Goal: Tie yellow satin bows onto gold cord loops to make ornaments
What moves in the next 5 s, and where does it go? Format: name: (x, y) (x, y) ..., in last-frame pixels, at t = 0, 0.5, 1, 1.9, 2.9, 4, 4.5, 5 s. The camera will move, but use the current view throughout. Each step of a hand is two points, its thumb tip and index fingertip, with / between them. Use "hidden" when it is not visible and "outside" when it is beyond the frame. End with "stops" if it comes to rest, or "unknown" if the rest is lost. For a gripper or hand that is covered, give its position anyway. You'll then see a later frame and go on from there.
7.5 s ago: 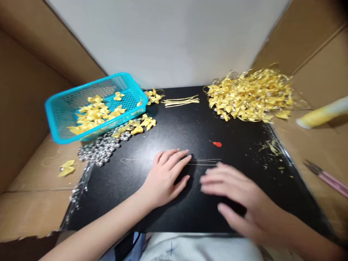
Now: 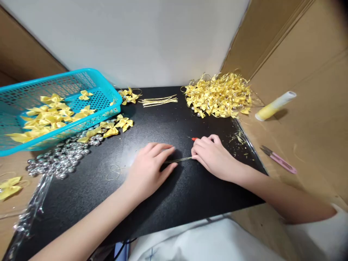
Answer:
thin gold thread: (170, 161) (137, 167) (138, 165) (140, 166) (142, 166) (144, 165) stops
left hand: (173, 165)/(174, 154) (190, 154)/(190, 162) (189, 155)/(188, 164) (188, 148)/(190, 153) (190, 154)/(190, 159) (189, 152)/(193, 153) (191, 155)/(194, 158) (191, 156)/(192, 162)
right hand: (192, 154)/(195, 159) (193, 155)/(191, 142) (192, 154)/(193, 155) (195, 149)/(194, 156) (189, 156)/(190, 150) (193, 152)/(193, 143) (195, 151)/(196, 155) (195, 153)/(193, 150)

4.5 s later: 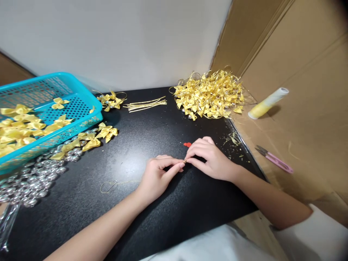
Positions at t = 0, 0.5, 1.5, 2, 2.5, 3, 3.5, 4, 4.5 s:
left hand: (183, 164)/(187, 167) (184, 164)/(185, 171) (183, 164)/(183, 172) (182, 164)/(182, 170) (182, 163)/(181, 171) (179, 162)/(182, 166) (183, 167)/(186, 167) (181, 164)/(182, 169) (179, 161)/(180, 168)
right hand: (187, 159)/(189, 163) (188, 161)/(185, 158) (187, 159)/(184, 156) (191, 153)/(194, 160) (184, 163)/(184, 163) (183, 163)/(185, 168) (186, 163)/(190, 168) (188, 157)/(187, 155) (181, 161)/(186, 165)

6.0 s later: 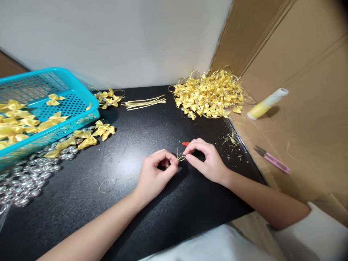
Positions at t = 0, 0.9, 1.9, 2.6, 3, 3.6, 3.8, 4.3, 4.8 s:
right hand: (185, 156)/(186, 160) (189, 158)/(189, 159) (184, 162)/(172, 155) (183, 163)/(176, 160) (183, 165)/(174, 159) (181, 168)/(172, 158) (182, 166)/(171, 155) (185, 162)/(173, 154) (183, 166)/(170, 155)

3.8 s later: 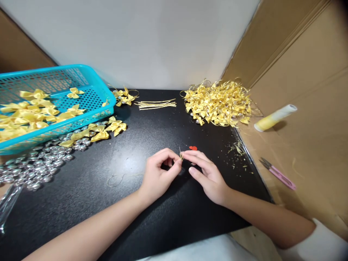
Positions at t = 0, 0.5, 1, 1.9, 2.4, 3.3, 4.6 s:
left hand: (180, 160)/(180, 167) (180, 161)/(180, 166) (182, 160)/(181, 166) (187, 169)/(184, 175) (186, 171)/(184, 178) (185, 172)/(186, 172) (181, 165)/(182, 175)
right hand: (189, 168)/(180, 156) (193, 165)/(183, 156) (190, 169)/(180, 156) (185, 166)/(187, 168) (186, 169)/(190, 169) (189, 169)/(193, 172) (200, 158)/(201, 158)

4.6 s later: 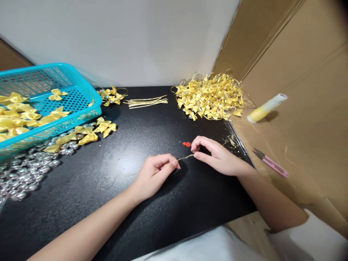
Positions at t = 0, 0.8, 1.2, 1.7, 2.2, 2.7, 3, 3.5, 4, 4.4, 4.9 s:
thin gold thread: (132, 174) (131, 174) (133, 175) (132, 174) (154, 173) (173, 165) (181, 163) (187, 162) (187, 160) hidden hidden
pink thread snips: (271, 162) (271, 162) (271, 162) (273, 161) (274, 159) (252, 165) (253, 163) (255, 162) stops
left hand: (175, 162)/(176, 172) (172, 163)/(172, 172) (186, 165)/(189, 155) (184, 161)/(184, 168) (209, 161)/(206, 168) (236, 151)/(234, 157) (239, 151)/(235, 160) (242, 150)/(235, 162) (242, 150)/(234, 161) (244, 150)/(235, 159) (247, 151)/(239, 157)
right hand: (193, 153)/(194, 154) (194, 152)/(196, 158) (194, 154)/(196, 161) (249, 147)/(251, 141) (270, 159)/(268, 159) (249, 171)/(244, 168) (249, 168)/(243, 166) (250, 168)/(245, 165) stops

